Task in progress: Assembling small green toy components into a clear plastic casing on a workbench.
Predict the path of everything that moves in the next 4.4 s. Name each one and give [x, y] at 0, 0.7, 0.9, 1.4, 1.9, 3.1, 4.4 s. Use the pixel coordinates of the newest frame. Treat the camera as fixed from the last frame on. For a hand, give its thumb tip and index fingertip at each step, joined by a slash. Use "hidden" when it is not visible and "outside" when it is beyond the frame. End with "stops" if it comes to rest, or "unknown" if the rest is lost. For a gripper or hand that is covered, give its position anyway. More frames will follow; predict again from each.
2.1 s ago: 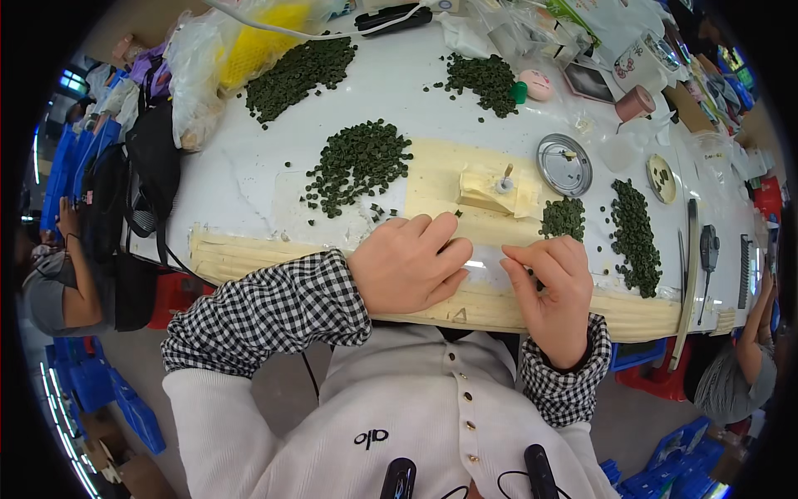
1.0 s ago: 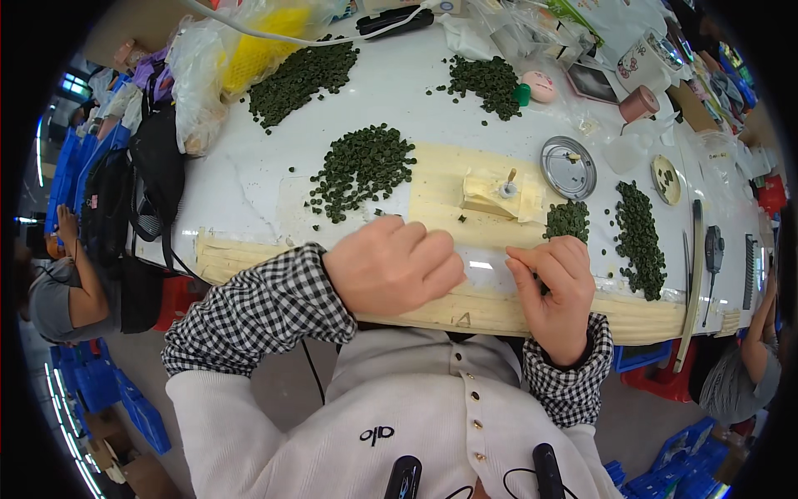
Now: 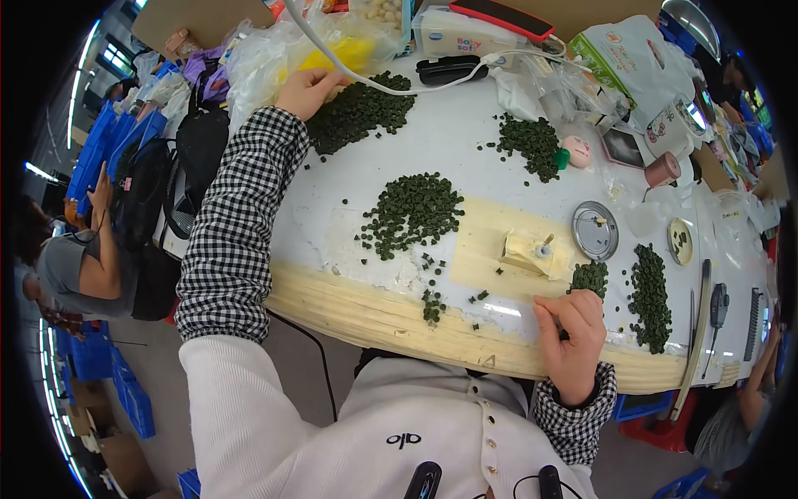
left hand: [338, 74]/[342, 84] [305, 152]/[290, 139] [318, 163]/[306, 148] [398, 307]/[396, 257] [438, 322]/[433, 257] [450, 351]/[452, 268] [457, 315]/[440, 312]

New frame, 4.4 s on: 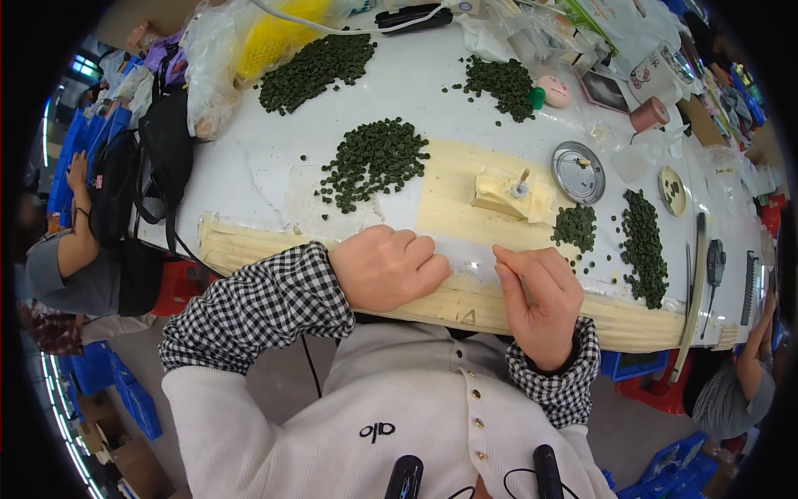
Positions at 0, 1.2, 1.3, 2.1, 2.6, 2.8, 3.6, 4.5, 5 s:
pile of dark green plastic caps: [374, 162] [374, 162] [374, 162] [374, 162] [374, 162] [374, 162] [374, 162] [412, 173] [417, 178]
left hand: [432, 270]/[412, 268] [321, 57]/[298, 66] [317, 53]/[293, 67] [380, 266]/[387, 253] [295, 107]/[296, 100] [295, 103]/[294, 95] [356, 241]/[334, 131] [416, 209]/[450, 147] [423, 215]/[459, 160]
right hand: [502, 269]/[504, 251] [502, 268]/[504, 248] [502, 268]/[503, 248] [501, 266]/[502, 249] [499, 265]/[500, 249] [498, 267]/[499, 250] [470, 278]/[469, 261] [463, 275]/[464, 258] [461, 270]/[463, 249]

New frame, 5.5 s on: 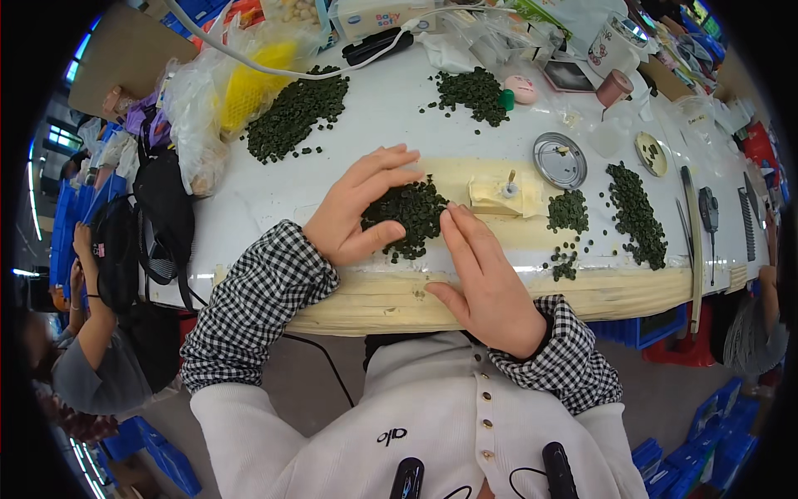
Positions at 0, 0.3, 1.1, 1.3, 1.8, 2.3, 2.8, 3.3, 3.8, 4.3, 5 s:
pile of dark green plastic caps: [409, 212] [402, 220] [393, 241] [389, 235] [422, 254] [442, 251] [436, 242] stops
left hand: [407, 231]/[419, 175] [402, 222]/[416, 162] [391, 225]/[396, 178] [390, 259]/[378, 185] [429, 297]/[437, 209] [434, 235]/[443, 189] [428, 222]/[440, 207] [400, 204]/[407, 201] [343, 198]/[351, 185] stops
right hand: [434, 286]/[448, 217] [393, 279]/[425, 192] [390, 272]/[419, 184] [384, 256]/[412, 178] [437, 281]/[443, 218] [470, 294]/[470, 236] [602, 272]/[608, 257] [635, 236]/[659, 213] [647, 215]/[658, 223] [644, 215]/[653, 227] [539, 257]/[558, 259]

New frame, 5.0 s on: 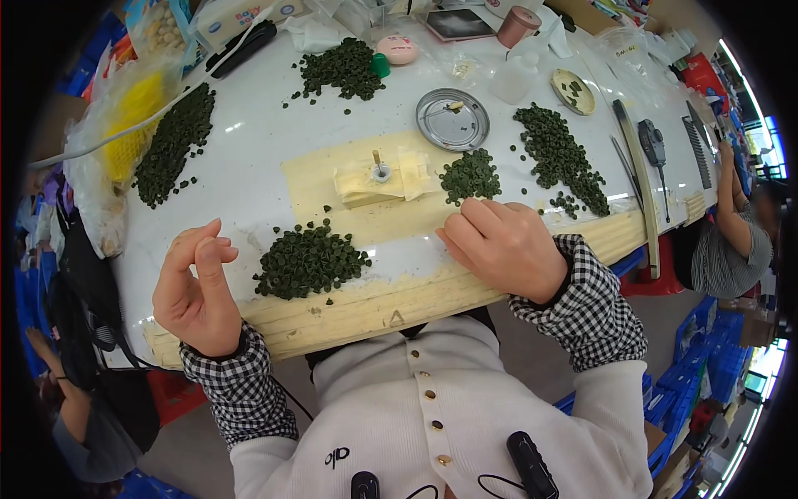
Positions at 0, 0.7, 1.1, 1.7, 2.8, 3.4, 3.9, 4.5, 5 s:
small dark green plastic cap: hidden hidden [330, 301] [337, 293] [383, 266] [395, 269] [386, 264] [372, 252] [375, 255]
tiny green plastic insert: hidden hidden [455, 233] hidden [409, 265] [406, 266] [389, 263] hidden hidden
left hand: [205, 240]/[212, 224] [292, 279]/[277, 269] [325, 312]/[326, 294] [326, 305]/[329, 297] [373, 281]/[377, 258] [383, 287]/[386, 264] [373, 280]/[375, 256] [363, 272]/[364, 244] [361, 270]/[365, 251]
right hand: [447, 236]/[469, 235] [455, 232]/[478, 224] [468, 239]/[470, 229] [445, 250]/[442, 241] [415, 275]/[400, 254] [409, 274]/[396, 251] [396, 281]/[382, 243] [399, 282]/[377, 244] [403, 285]/[377, 249]

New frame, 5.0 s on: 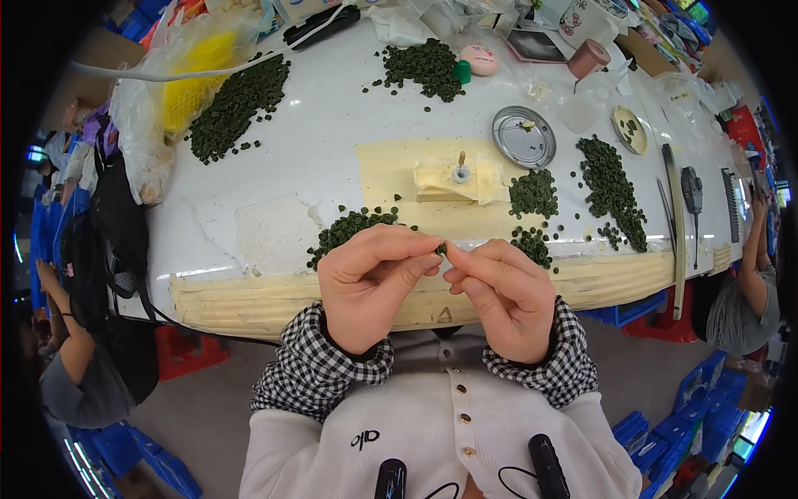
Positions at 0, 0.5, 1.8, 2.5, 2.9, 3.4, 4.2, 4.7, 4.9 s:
thin glue applicator stick: [461, 160] [461, 160] [461, 160] [483, 170] [440, 227] [439, 225] [456, 164] stops
small dark green plastic cap: [440, 249] [446, 255] [434, 245] [424, 232] [429, 234] [429, 235] [422, 231] stops
left hand: [422, 262]/[432, 244] [430, 268]/[440, 250] [423, 262]/[426, 240] [416, 249]/[417, 224] [418, 250]/[423, 228] [420, 250]/[422, 227] [411, 246]/[414, 224] stops
right hand: [461, 283]/[447, 244] [464, 285]/[450, 250] [466, 265]/[455, 228] [493, 170]/[503, 154] [454, 214]/[458, 202] [451, 211]/[458, 202] [474, 173]/[481, 153] [453, 264]/[434, 227] [451, 265]/[433, 229]

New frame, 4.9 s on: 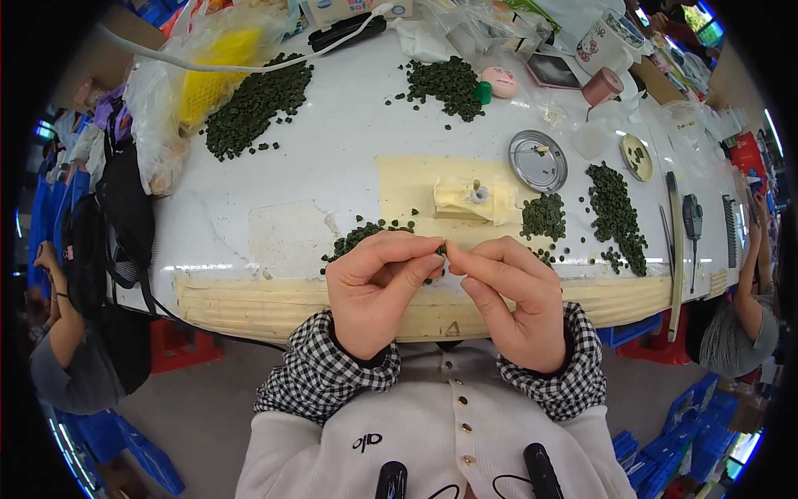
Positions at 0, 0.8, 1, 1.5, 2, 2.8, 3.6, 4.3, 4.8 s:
small dark green plastic cap: [441, 249] [414, 238] [312, 211] [305, 213] stops
tiny green plastic insert: hidden hidden hidden hidden [512, 276] [476, 266] [462, 264] [453, 268] hidden
left hand: [429, 263]/[437, 243] [396, 247]/[400, 228] [307, 217]/[308, 204] [432, 288]/[442, 274] [438, 269]/[438, 261] [428, 263]/[439, 243] [428, 267]/[439, 253] [435, 263]/[443, 262] [424, 265]/[429, 250]
right hand: [465, 282]/[451, 246] [488, 274]/[482, 234] [506, 272]/[501, 239] [529, 264]/[530, 248] [521, 286]/[528, 279] [484, 273]/[466, 249] [468, 273]/[460, 247] [460, 274]/[452, 249] [456, 280]/[447, 253]

